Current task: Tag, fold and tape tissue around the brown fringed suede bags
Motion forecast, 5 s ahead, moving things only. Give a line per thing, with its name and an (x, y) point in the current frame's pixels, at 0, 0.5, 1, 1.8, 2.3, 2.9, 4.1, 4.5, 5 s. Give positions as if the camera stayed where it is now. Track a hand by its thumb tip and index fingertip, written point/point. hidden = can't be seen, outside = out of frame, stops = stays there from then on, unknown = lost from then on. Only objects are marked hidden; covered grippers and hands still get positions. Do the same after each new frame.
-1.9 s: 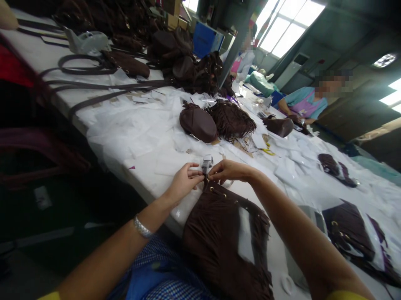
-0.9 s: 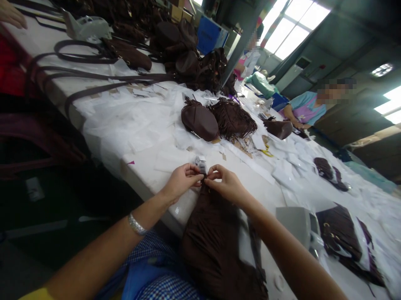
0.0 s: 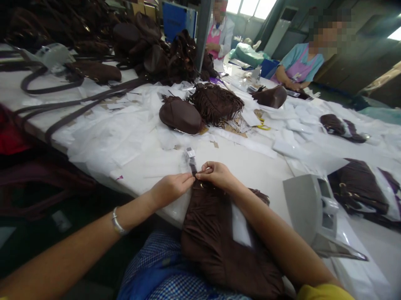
brown fringed suede bag: (224, 236) (227, 238) (227, 238) (228, 233) (228, 232) (227, 233) (222, 228) stops
left hand: (189, 182)/(196, 184) (191, 180)/(194, 181) (188, 183)/(197, 180) (184, 173)/(182, 176) (185, 163)/(186, 165) (196, 172)/(195, 171) (190, 172)/(190, 158) (191, 170)/(188, 156) (201, 170)/(195, 146)
right hand: (195, 177)/(202, 174) (195, 177)/(203, 175) (197, 177)/(203, 174) (199, 171)/(197, 172) (194, 175)/(194, 175) (195, 174)/(194, 173) (210, 175)/(201, 171) (213, 173)/(212, 170) (202, 172)/(203, 143)

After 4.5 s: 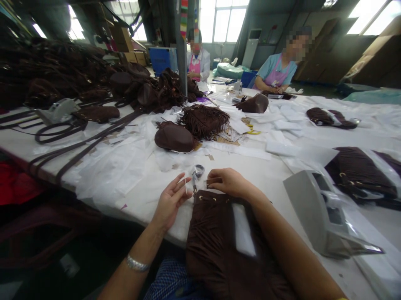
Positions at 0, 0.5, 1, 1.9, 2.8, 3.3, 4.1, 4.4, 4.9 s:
brown fringed suede bag: (227, 242) (226, 239) (225, 244) (231, 243) (235, 242) (238, 227) (239, 225) (233, 221) (232, 221)
brown paper hang tag: hidden hidden hidden (158, 226) (182, 200) stops
left hand: (188, 187)/(184, 174) (195, 186)/(188, 164) (195, 191)/(198, 164) (152, 239)/(143, 215) (198, 232)/(213, 224) (173, 230)/(178, 210) (226, 277)/(243, 269) (234, 282)/(245, 271) (240, 259)/(246, 249)
right hand: (210, 187)/(209, 183) (198, 188)/(195, 160) (203, 181)/(197, 160) (211, 196)/(208, 196) (274, 272)/(261, 250) (310, 274)/(300, 248) (274, 294)/(257, 275) (284, 249)/(274, 236) (277, 222)/(276, 209)

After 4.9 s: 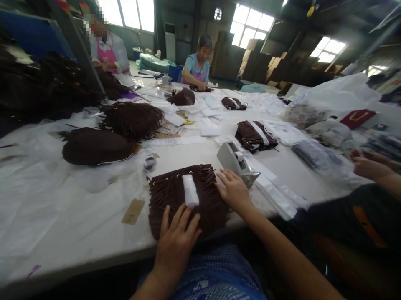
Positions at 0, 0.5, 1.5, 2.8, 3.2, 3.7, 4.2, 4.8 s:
brown fringed suede bag: (187, 203) (187, 202) (193, 201) (181, 193) (182, 191) (183, 193) (185, 193) (187, 192)
left hand: (197, 226)/(200, 216) (185, 227)/(183, 204) (128, 219)/(128, 213) (165, 170)/(176, 167) (177, 157)/(182, 164) (171, 174)/(171, 178) (170, 180)/(166, 182) (170, 180)/(170, 179)
right hand: (216, 185)/(214, 177) (205, 181)/(198, 171) (196, 211)/(193, 191) (183, 166)/(181, 168) (185, 164)/(183, 166) (184, 164)/(184, 167) (186, 166)/(190, 169) (171, 175)/(164, 175)

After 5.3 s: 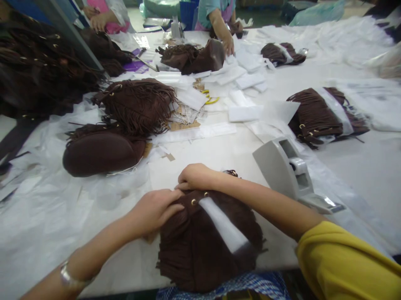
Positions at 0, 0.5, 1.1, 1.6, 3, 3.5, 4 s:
brown fringed suede bag: (209, 238) (206, 235) (208, 236) (206, 230) (201, 234) stops
left hand: (182, 208)/(183, 206) (181, 194)/(182, 185) outside/(216, 271) outside/(190, 275) (220, 259)/(235, 255) unknown
right hand: (177, 188)/(185, 189) (203, 183)/(204, 180) outside/(221, 271) (267, 252)/(239, 246) (318, 188)/(320, 182) (338, 177)/(335, 174) (333, 185)/(326, 184)

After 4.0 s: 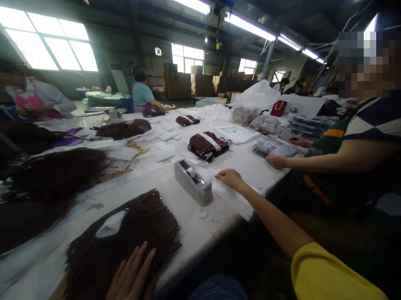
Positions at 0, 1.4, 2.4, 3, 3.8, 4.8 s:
long white tissue strip: (227, 187) (160, 221) (136, 218) (122, 239) (128, 260) (120, 226)
left hand: (146, 277)/(152, 252) (145, 264)/(146, 238) (129, 287)/(140, 263) (100, 272)/(90, 261) (112, 244)/(118, 220) (120, 248)/(126, 235)
right hand: (216, 176)/(217, 178) (142, 296)/(133, 267) (132, 225)/(133, 209) (106, 201)/(96, 195) (109, 202)/(101, 202) (120, 212)/(115, 213)

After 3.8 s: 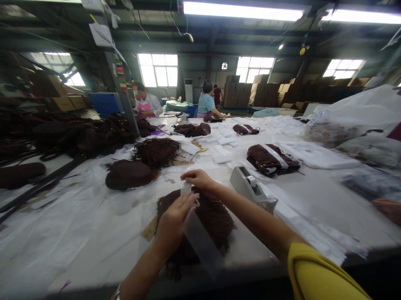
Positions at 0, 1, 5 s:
brown fringed suede bag: (193, 225) (195, 213) (190, 220)
long white tissue strip: (195, 229) (188, 201) (185, 206)
left hand: (191, 210)/(197, 195) (188, 217)/(198, 209) (191, 246)/(197, 222)
right hand: (185, 180)/(180, 178) (187, 191)/(183, 190) unknown

